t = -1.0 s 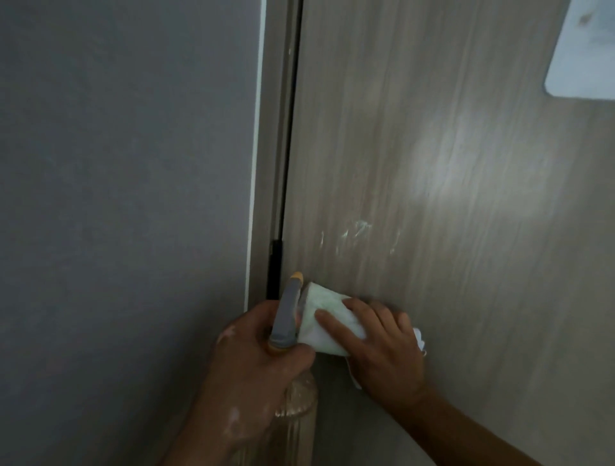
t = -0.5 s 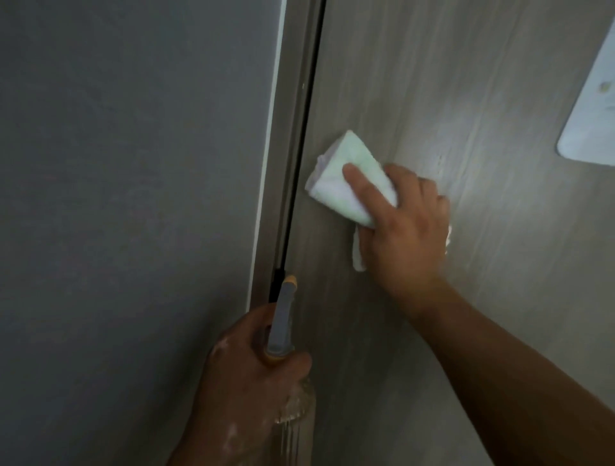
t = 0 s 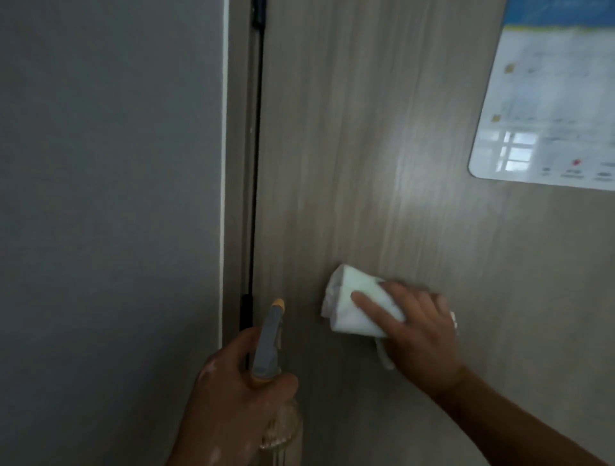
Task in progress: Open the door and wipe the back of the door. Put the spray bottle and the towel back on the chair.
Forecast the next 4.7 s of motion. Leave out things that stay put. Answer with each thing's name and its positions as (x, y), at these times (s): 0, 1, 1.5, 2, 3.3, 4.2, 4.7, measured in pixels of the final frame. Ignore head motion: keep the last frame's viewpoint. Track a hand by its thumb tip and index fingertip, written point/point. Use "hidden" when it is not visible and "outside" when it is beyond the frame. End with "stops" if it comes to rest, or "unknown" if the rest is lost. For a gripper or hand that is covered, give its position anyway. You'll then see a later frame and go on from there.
clear spray bottle with grey and orange head: (276, 408) (282, 390) (339, 415) (412, 463) hidden hidden hidden
white and pale green towel: (370, 306) (338, 293) (401, 274) (456, 361) hidden hidden hidden
left hand: (302, 383)/(297, 329) (306, 355)/(298, 315) (372, 375)/(355, 340) (442, 435)/(433, 397) unknown
right hand: (380, 323)/(360, 287) (345, 308)/(321, 275) (407, 292)/(399, 253) (458, 388)/(461, 340) unknown

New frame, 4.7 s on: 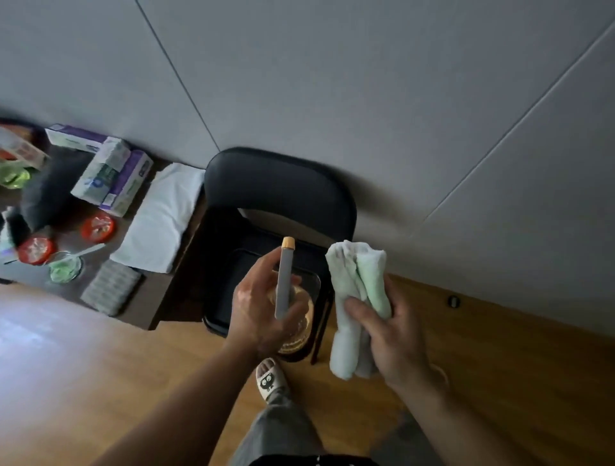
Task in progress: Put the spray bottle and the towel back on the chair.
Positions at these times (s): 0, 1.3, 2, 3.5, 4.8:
clear spray bottle with grey and orange head: (290, 309) (230, 271) (236, 265) stops
white and pale green towel: (356, 303) (263, 313) (273, 308) (284, 316) (278, 316)
left hand: (308, 293)/(293, 248) (237, 271)/(239, 250) (242, 261)/(242, 244) (274, 326)/(279, 302) (266, 323)/(272, 292)
right hand: (349, 300)/(356, 271) (261, 308)/(274, 299) (270, 306)/(282, 296) (292, 315)/(309, 298) (283, 336)/(301, 304)

